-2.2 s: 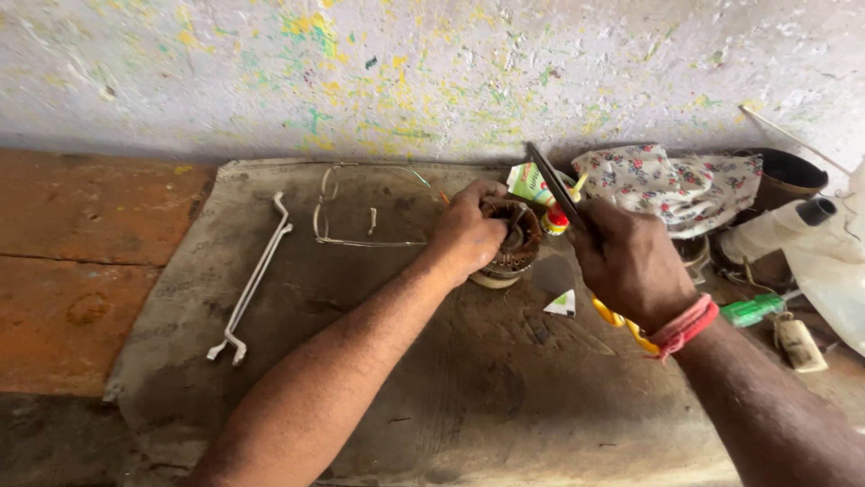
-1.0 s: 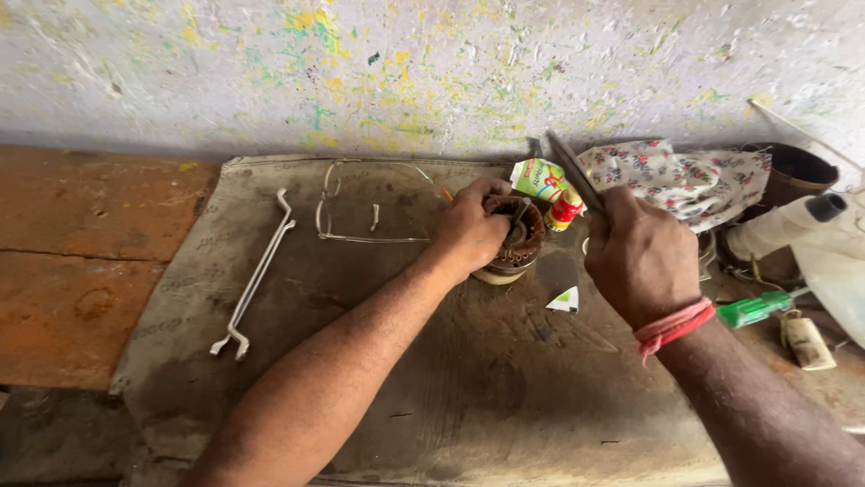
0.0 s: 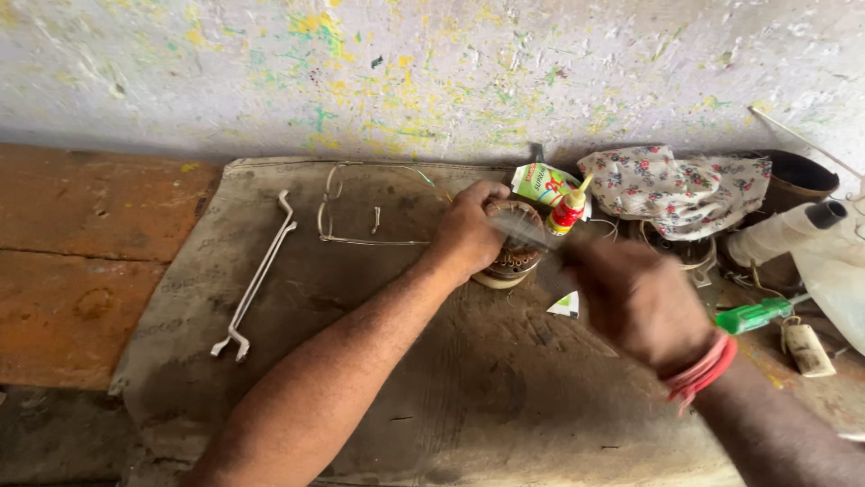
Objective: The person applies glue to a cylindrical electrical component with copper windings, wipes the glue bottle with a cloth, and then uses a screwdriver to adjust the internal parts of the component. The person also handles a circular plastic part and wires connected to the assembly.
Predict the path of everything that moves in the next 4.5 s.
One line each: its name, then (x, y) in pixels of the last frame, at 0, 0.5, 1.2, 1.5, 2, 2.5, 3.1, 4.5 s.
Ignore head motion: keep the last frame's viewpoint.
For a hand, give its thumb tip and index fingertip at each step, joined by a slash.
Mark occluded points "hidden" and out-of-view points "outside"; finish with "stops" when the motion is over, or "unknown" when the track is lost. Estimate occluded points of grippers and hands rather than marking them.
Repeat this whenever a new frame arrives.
motor assembly with copper windings: (514, 246) (519, 247) (511, 236) (510, 237) (511, 237) (505, 233) (506, 235) (515, 213)
yellow-handled scissors: (554, 246) (576, 260) (713, 335) stops
left hand: (497, 226)/(502, 192) (505, 219)/(506, 197) (505, 291)/(502, 171) (513, 282)/(509, 198) (515, 284)/(512, 199) (500, 285)/(513, 202) (503, 283)/(510, 207) (491, 244)/(521, 167)
right hand: (578, 262)/(564, 257) (581, 274)/(587, 247) (564, 248)/(570, 219) (527, 207)/(531, 200) (528, 213)/(537, 209) (528, 224)/(511, 202) (521, 219)/(515, 211) (542, 231)/(560, 219)

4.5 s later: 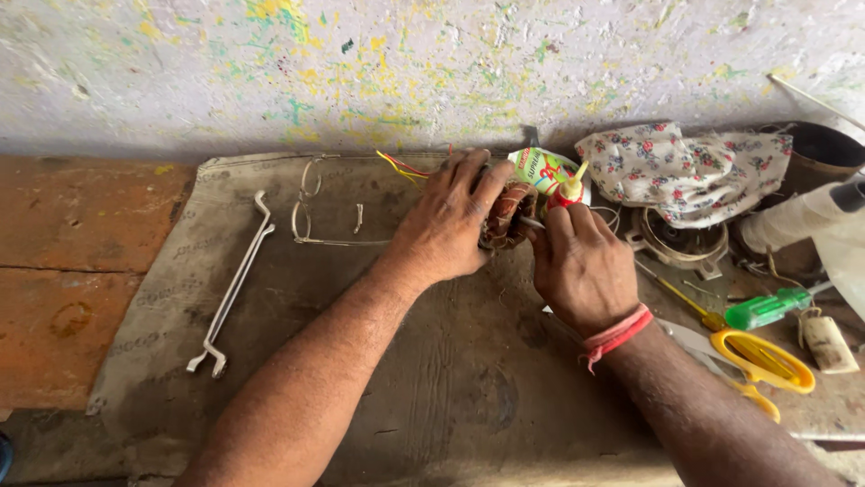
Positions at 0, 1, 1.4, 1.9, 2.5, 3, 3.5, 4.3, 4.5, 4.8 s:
motor assembly with copper windings: (503, 212) (504, 213) (502, 211) (502, 211) (478, 193) (481, 203) (477, 195) (489, 203) (500, 208) (507, 212)
left hand: (481, 244)/(507, 161) (485, 244)/(505, 160) (488, 241)/(504, 160) (482, 241)/(505, 160) (474, 247)/(475, 145) (469, 254)/(490, 154) (468, 252)/(485, 147) (479, 245)/(492, 149) (485, 246)/(503, 155) (486, 248)/(508, 159)
right hand: (532, 233)/(551, 218) (537, 225)/(549, 227) (528, 222)/(554, 243) (529, 209)/(549, 235) (512, 242)/(537, 211) (507, 253)/(530, 220) (507, 256)/(529, 230) (512, 247)/(539, 220) (526, 228)/(545, 208) (535, 223)/(550, 214)

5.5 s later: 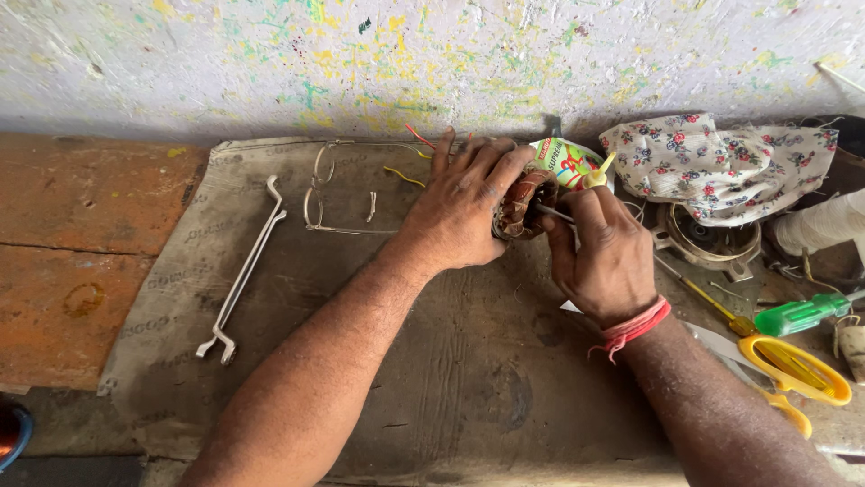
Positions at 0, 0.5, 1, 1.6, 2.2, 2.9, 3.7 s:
motor assembly with copper windings: (523, 204) (521, 201) (522, 199) (524, 201) (526, 203) (522, 200) (549, 220)
left hand: (497, 238)/(530, 145) (498, 240)/(529, 145) (498, 240)/(530, 146) (499, 240)/(530, 146) (500, 241)/(531, 146) (504, 237)/(527, 144) (537, 277)/(544, 171)
right hand: (550, 216)/(567, 206) (545, 214)/(571, 222) (552, 210)/(579, 225) (552, 212)/(576, 220) (556, 215)/(567, 208) (544, 222)/(566, 201) (660, 194)/(624, 200)

